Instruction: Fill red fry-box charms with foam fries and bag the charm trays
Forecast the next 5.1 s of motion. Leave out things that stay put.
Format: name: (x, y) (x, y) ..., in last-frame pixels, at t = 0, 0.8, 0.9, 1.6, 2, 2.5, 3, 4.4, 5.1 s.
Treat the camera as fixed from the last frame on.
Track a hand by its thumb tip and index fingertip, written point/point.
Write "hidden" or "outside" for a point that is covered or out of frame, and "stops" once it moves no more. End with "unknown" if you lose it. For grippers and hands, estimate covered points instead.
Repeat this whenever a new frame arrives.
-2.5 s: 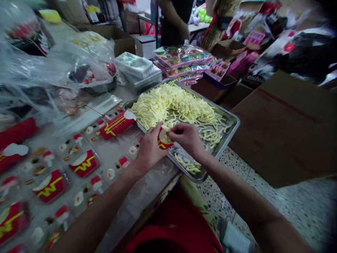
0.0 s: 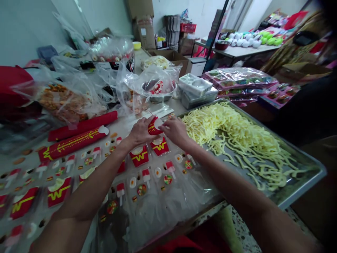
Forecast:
red fry box: hidden (164, 123) (174, 129) (227, 149) (226, 154) (233, 132) (214, 128) (230, 167) (223, 159)
short stack of red fry boxes: (151, 127) (145, 130) (143, 132) stops
left hand: (158, 136)/(155, 116) (167, 138)/(166, 114) (175, 137)/(178, 120) (229, 159)/(234, 131) (226, 158)/(232, 142) (235, 138)/(243, 116) (220, 141)/(217, 119) (226, 171)/(228, 158) (227, 169)/(228, 146)
right hand: (161, 126)/(162, 128) (169, 127)/(168, 128) (174, 134)/(172, 136) unknown

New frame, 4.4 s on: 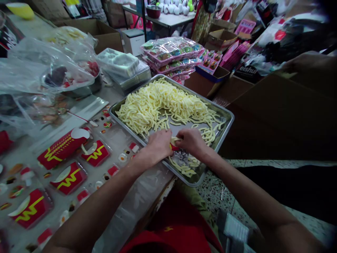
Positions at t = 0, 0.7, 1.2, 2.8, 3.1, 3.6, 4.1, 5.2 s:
red fry box: (173, 145) (161, 143) (144, 142) (109, 138) (116, 139) hidden hidden (120, 135)
red fry box: hidden hidden hidden hidden hidden hidden (87, 127) (171, 140)
short stack of red fry boxes: (63, 148) (63, 148) (63, 148) (63, 148) (63, 148) (67, 142) (70, 142) (66, 150)
left hand: (170, 151)/(170, 137) (167, 151)/(162, 128) (155, 152)/(145, 126) (121, 147)/(99, 126) (119, 149)/(102, 132) (79, 144)/(60, 126) (94, 143)/(76, 115) (174, 148)/(171, 126)
right hand: (178, 141)/(178, 140) (167, 133)/(166, 133) (164, 132)/(168, 132) (117, 138)/(116, 136) (118, 133)/(119, 135) (74, 137)/(84, 138) (89, 131)/(94, 133) (201, 135)/(198, 136)

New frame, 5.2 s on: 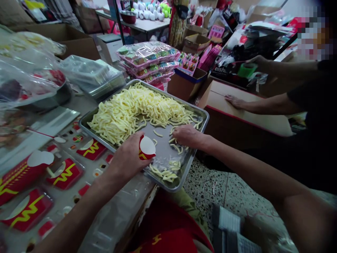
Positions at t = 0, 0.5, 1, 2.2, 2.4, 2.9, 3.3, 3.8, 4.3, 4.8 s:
red fry box: (147, 148) (169, 138) (154, 119) (151, 131) (159, 138) (158, 134) (145, 115) (133, 122) (122, 132) (125, 136)
left hand: (151, 155)/(146, 133) (172, 149)/(163, 130) (158, 127)/(154, 107) (157, 142)/(150, 118) (162, 148)/(155, 126) (161, 142)/(154, 123) (146, 121)/(138, 97) (141, 132)/(129, 112) (131, 140)/(118, 120) (134, 144)/(123, 123)
right hand: (180, 137)/(178, 139) (173, 129)/(175, 127) (157, 119)/(153, 119) (185, 135)/(184, 135) (182, 136)/(181, 135) (156, 131)/(160, 132) (140, 112)/(140, 114) (173, 147)/(176, 148) (176, 133)/(177, 136) (157, 139)/(158, 140)

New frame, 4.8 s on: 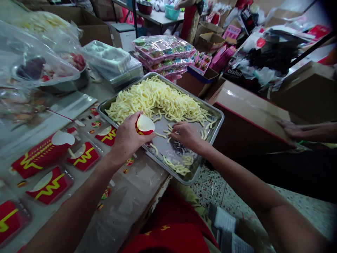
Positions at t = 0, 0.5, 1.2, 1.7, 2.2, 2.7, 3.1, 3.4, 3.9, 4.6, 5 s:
red fry box: (145, 126) (156, 133) (132, 143) (121, 141) (150, 178) (145, 173) stops
red fry box: hidden hidden hidden hidden hidden hidden (50, 142) (105, 131) (139, 142) (145, 137) (143, 137)
short stack of red fry boxes: (42, 153) (42, 153) (42, 153) (42, 153) (42, 153) (53, 150) (49, 146) (89, 140) (79, 146) stops
left hand: (155, 134)/(145, 112) (160, 145)/(156, 120) (138, 147)/(125, 126) (70, 161)/(58, 143) (155, 192)/(136, 161) (71, 157)/(46, 138) (71, 151)/(61, 130) (107, 149)/(90, 121) (143, 149)/(134, 123) (147, 144)/(142, 118) (143, 144)/(141, 124)
right hand: (173, 132)/(174, 134) (176, 132)/(174, 132) (129, 146)/(132, 152) (118, 145)/(122, 144) (145, 177)/(146, 179) (72, 143)/(81, 146) (50, 140)/(60, 143) (107, 135)/(110, 137) (186, 121)/(176, 118) (178, 142)/(173, 139) (166, 138)/(164, 136)

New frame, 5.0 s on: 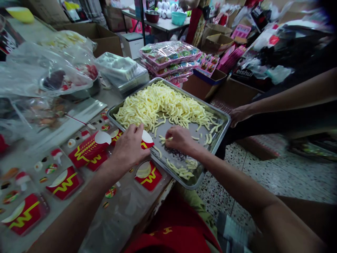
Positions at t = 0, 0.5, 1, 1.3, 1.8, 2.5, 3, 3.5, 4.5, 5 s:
red fry box: (146, 141) (159, 144) (172, 138) (165, 131) (148, 128) (169, 142) (170, 147) (163, 137) (154, 147) (104, 179)
left hand: (146, 148)/(145, 128) (154, 148)/(162, 138) (174, 146)/(180, 125) (169, 140)/(169, 116) (155, 137)/(149, 111) (167, 148)/(171, 125) (169, 154)/(180, 135) (164, 145)/(168, 122) (157, 154)/(151, 132) (117, 188)/(87, 163)
right hand: (169, 142)/(168, 140) (167, 143)/(165, 143) (182, 131)/(183, 129) (188, 131)/(184, 129) (179, 147)/(176, 146) (193, 139)/(192, 139) (174, 147)/(171, 150) (182, 125)/(185, 127) (155, 150)/(153, 156) (99, 200)/(98, 187)

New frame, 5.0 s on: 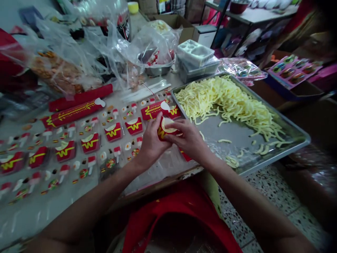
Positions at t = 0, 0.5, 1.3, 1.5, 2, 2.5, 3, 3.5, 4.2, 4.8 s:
red fry box: (165, 129) (168, 164) (166, 159) stops
red fry box: hidden hidden hidden (170, 105) (187, 116) (206, 116) (207, 115) (222, 125) (234, 117) (227, 116)
left hand: (173, 139)/(163, 112) (171, 176)/(162, 144) (166, 110)/(167, 101) (169, 115)/(170, 96) (193, 124)/(186, 102) (208, 125)/(212, 103) (210, 124)/(213, 102) (220, 135)/(228, 113) (233, 125)/(241, 105) (230, 125)/(232, 106)
right hand: (166, 137)/(164, 130) (168, 160)/(165, 162) (163, 107)/(161, 110) (173, 107)/(173, 110) (237, 111)/(239, 103) (237, 126)/(230, 122) (244, 140)/(246, 134) (240, 141)/(237, 138) (244, 115)/(238, 117) (237, 114)/(235, 113)

